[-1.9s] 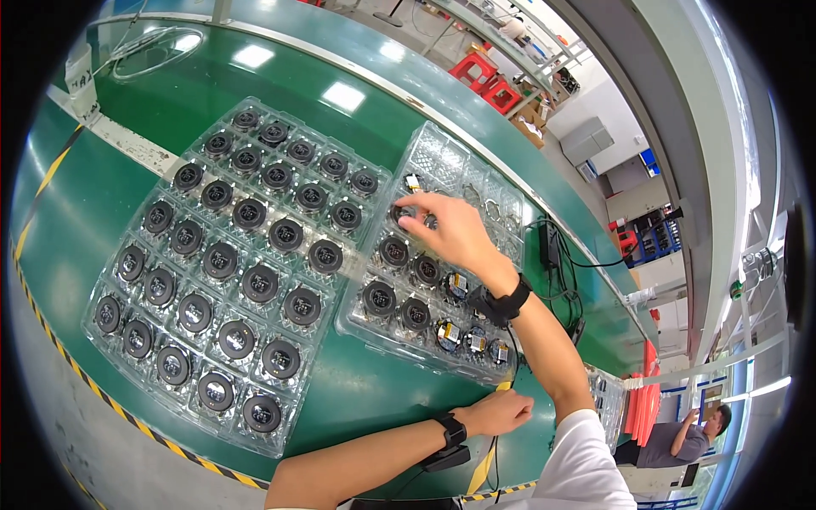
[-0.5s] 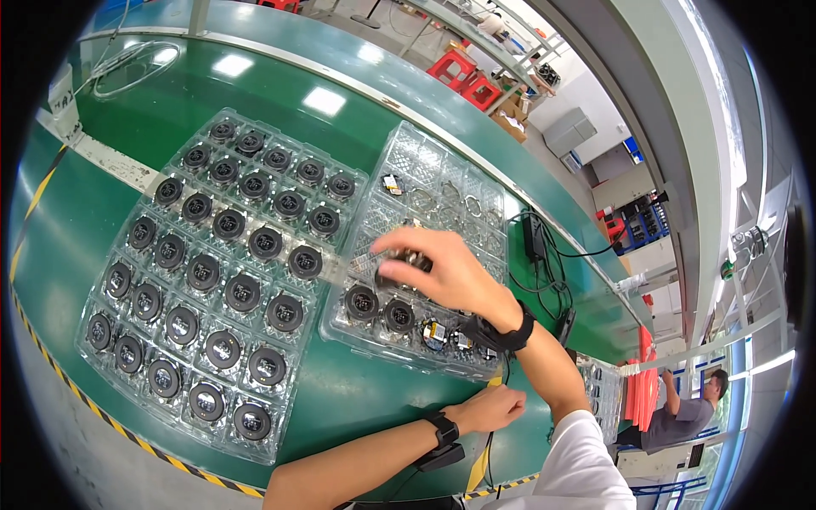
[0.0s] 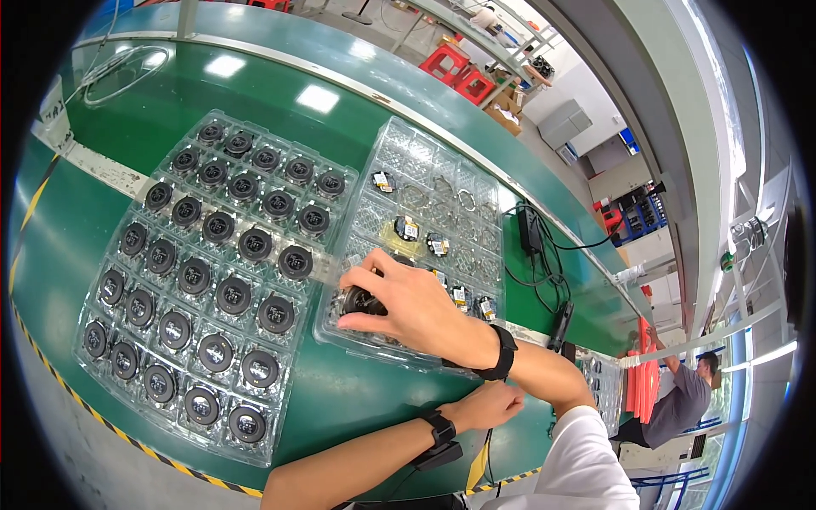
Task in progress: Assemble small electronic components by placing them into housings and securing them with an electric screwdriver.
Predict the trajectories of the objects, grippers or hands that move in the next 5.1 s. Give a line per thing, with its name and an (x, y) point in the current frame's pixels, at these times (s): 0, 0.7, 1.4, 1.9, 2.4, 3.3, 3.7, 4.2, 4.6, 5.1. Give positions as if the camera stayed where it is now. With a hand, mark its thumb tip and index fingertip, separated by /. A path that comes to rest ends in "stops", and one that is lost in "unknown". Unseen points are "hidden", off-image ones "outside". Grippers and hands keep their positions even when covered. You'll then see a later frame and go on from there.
black round watch housing: (392, 314) (392, 314) (380, 310) (371, 307) (364, 300) (475, 401) stops
black round watch housing: (401, 269) (401, 269) (405, 285) (439, 379) (423, 384) stops
black round watch housing: (358, 301) (429, 274) hidden hidden (402, 389) stops
black round watch housing: (425, 265) (446, 273) (453, 332) (457, 369) (453, 376) (446, 388) stops
round watch module with black face: hidden hidden hidden (536, 429) (536, 429) (517, 445) (510, 431) (517, 417) (518, 423) (514, 429)
silver metal bezel ring: hidden hidden hidden hidden (554, 429) (530, 442) (520, 428) (526, 415) (528, 422) (522, 427)
left hand: (523, 403)/(506, 404) (520, 405)/(513, 406) (409, 343)/(391, 331) (371, 317)/(364, 293) (370, 323)/(366, 298) (473, 465)/(500, 437) (481, 449)/(484, 440) (482, 446)/(481, 443) stops
right hand: (345, 325)/(352, 286) (415, 293)/(410, 255) (386, 290)/(398, 266) (445, 397)/(446, 367) (416, 417)/(437, 386) (541, 423)/(518, 439) (515, 422)/(511, 430) (523, 414)/(523, 419) (527, 421)/(520, 425) (519, 429)/(521, 434)

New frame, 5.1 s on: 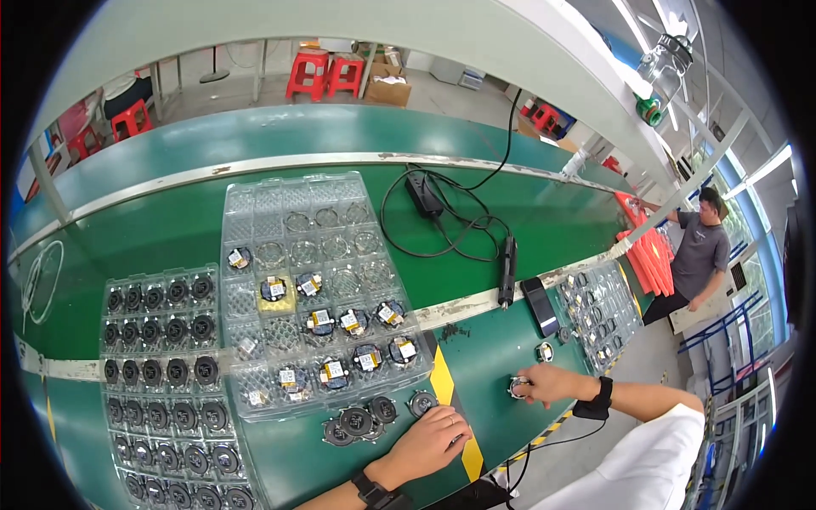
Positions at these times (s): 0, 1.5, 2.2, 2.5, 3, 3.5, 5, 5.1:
round watch module with black face: (519, 386) (489, 432) (499, 432) (498, 436) (502, 402) (331, 309) (289, 334) (289, 336)
silver metal bezel ring: (519, 386) (486, 433) (495, 436) (494, 440) (497, 405) (326, 314) hidden hidden
left hand: (468, 439)/(465, 436) (485, 448)/(472, 429) (487, 445)/(471, 431) (486, 444)/(469, 430) (484, 420)/(471, 408) (475, 408)/(467, 403) (481, 404)/(474, 402) (481, 404)/(474, 402)
right hand: (516, 390)/(523, 393) (484, 436)/(483, 443) (488, 436)/(489, 445) (483, 439)/(478, 447) (492, 402)/(488, 402) (319, 290)/(311, 298) (285, 325)/(278, 322) (285, 330)/(278, 328)

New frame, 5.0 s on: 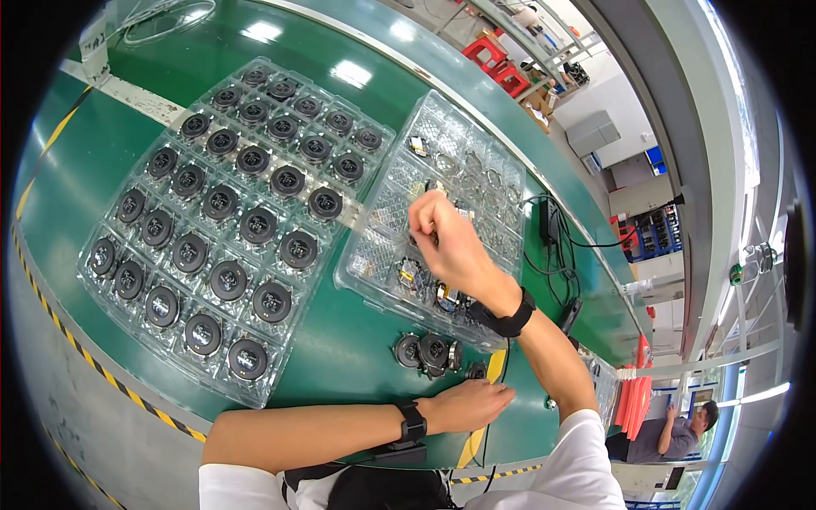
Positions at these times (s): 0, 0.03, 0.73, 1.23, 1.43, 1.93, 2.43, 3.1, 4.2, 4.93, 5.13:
silver metal bezel ring: hidden hidden (468, 208) (474, 228) (479, 226) (479, 260) (477, 225) hidden hidden hidden hidden
silver metal bezel ring: (553, 399) (553, 399) (553, 399) (553, 399) (553, 399) (553, 399) (553, 399) (553, 399) (553, 399) (544, 405) (545, 415)
right hand: (427, 228)/(439, 220) (425, 232)/(437, 224) (456, 229)/(464, 199) (465, 243)/(478, 221) (466, 237)/(484, 215) (479, 272)/(482, 237) (469, 230)/(480, 214) (501, 269)/(473, 261) (541, 340)/(541, 335) (546, 407)/(552, 395) (541, 415)/(542, 408)

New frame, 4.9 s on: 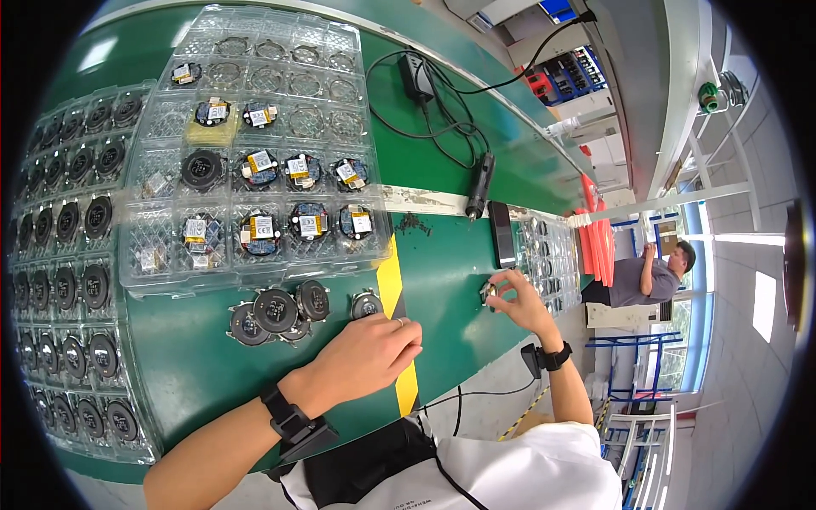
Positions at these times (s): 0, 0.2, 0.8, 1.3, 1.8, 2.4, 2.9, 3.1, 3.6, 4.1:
round watch module with battery: (488, 293) (493, 305) (486, 322) (485, 319) (486, 321) (439, 334) (436, 331) (436, 313) (429, 323) (420, 337)
silver metal bezel ring: (488, 293) (493, 305) (486, 322) (485, 319) (470, 324) (438, 334) (434, 332) (435, 313) (426, 325) (417, 339)
left hand: (416, 350)/(407, 347) (416, 349)/(407, 346) (416, 352)/(406, 347) (415, 360)/(403, 354) (416, 356)/(406, 349) (429, 350)/(413, 342) (426, 350)/(406, 349) (430, 358)/(409, 355) (421, 326)/(407, 314) (413, 324)/(405, 317)
right hand: (492, 293)/(495, 277) (490, 305)/(489, 296) (481, 322)/(486, 327) (483, 325)/(487, 331) (486, 323)/(491, 331) (436, 347)/(434, 340) (432, 330)/(430, 321) (434, 307)/(428, 291) (444, 324)/(428, 289) (424, 356)/(420, 306)

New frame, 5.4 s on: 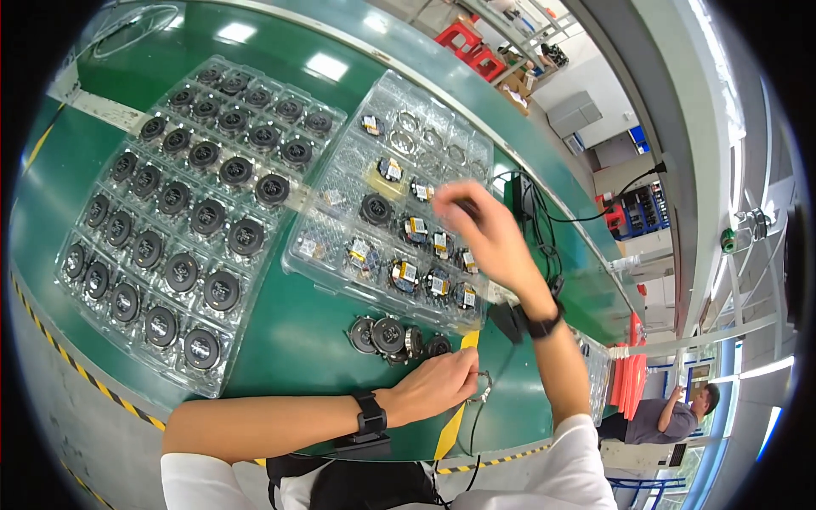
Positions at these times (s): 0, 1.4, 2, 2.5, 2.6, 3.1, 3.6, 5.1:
round watch module with battery: (464, 208) (363, 153) stops
round watch module with battery: hidden hidden (555, 381) (547, 400) (550, 402) (538, 394) (518, 393) (523, 401)
silver metal bezel ring: (478, 385) (394, 106) stops
silver metal bezel ring: hidden hidden (554, 382) (547, 400) (550, 403) (538, 394) (518, 394) (523, 402)
left hand: (474, 379)/(468, 368) (478, 383)/(472, 374) (469, 389)/(466, 385) (468, 390)/(466, 385) (477, 392)/(473, 386) (477, 394)/(474, 387) stops
right hand: (451, 212)/(442, 198) (406, 129)/(400, 113) (551, 382)/(556, 376) (535, 403)/(548, 390) (541, 405)/(547, 396) (526, 395)/(529, 383) (518, 394)/(515, 383) (517, 400)/(520, 408)

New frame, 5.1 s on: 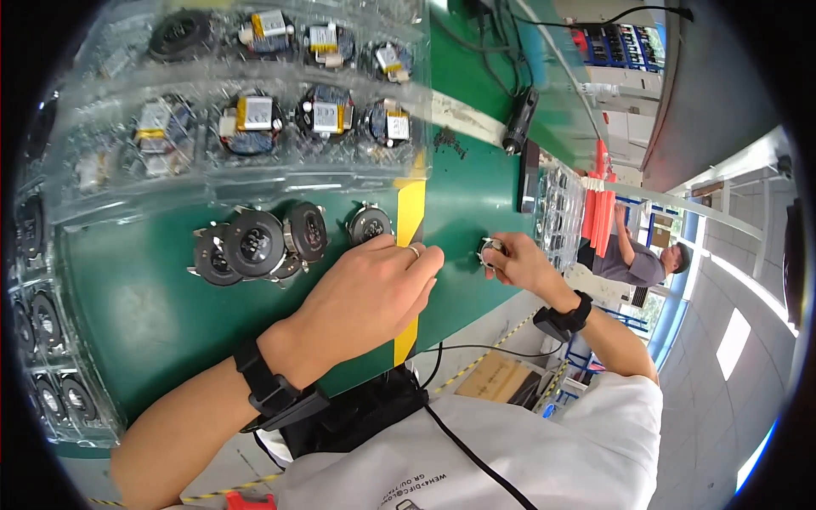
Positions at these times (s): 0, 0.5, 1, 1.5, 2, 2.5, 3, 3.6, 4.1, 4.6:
black round watch housing: (370, 226) (370, 226) (370, 226) (370, 226) (370, 226) (370, 226) (365, 326) (357, 355) hidden hidden
round watch module with battery: (492, 254) (427, 297) (396, 309) (426, 284) (439, 281) (535, 170) (163, 6) (128, 55) stops
silver metal bezel ring: (492, 254) (426, 296) (394, 308) (422, 282) (441, 264) (457, 258) (377, 175) (396, 189) outside outside
left hand: (428, 285)/(423, 279) (428, 321)/(448, 286) (395, 313)/(413, 293) (405, 278)/(410, 268) (426, 272)/(418, 264) (444, 270)/(428, 264) (376, 191)/(373, 192) (382, 192)/(379, 194) (416, 217)/(402, 222) (436, 236)/(420, 235)
right hand: (484, 251)/(489, 262) (423, 298)/(415, 308) (391, 306)/(372, 308) (426, 296)/(392, 287) (434, 301)/(427, 297) (514, 165)/(505, 165) (151, 25)/(180, 9) (390, 203)/(380, 170) outside outside

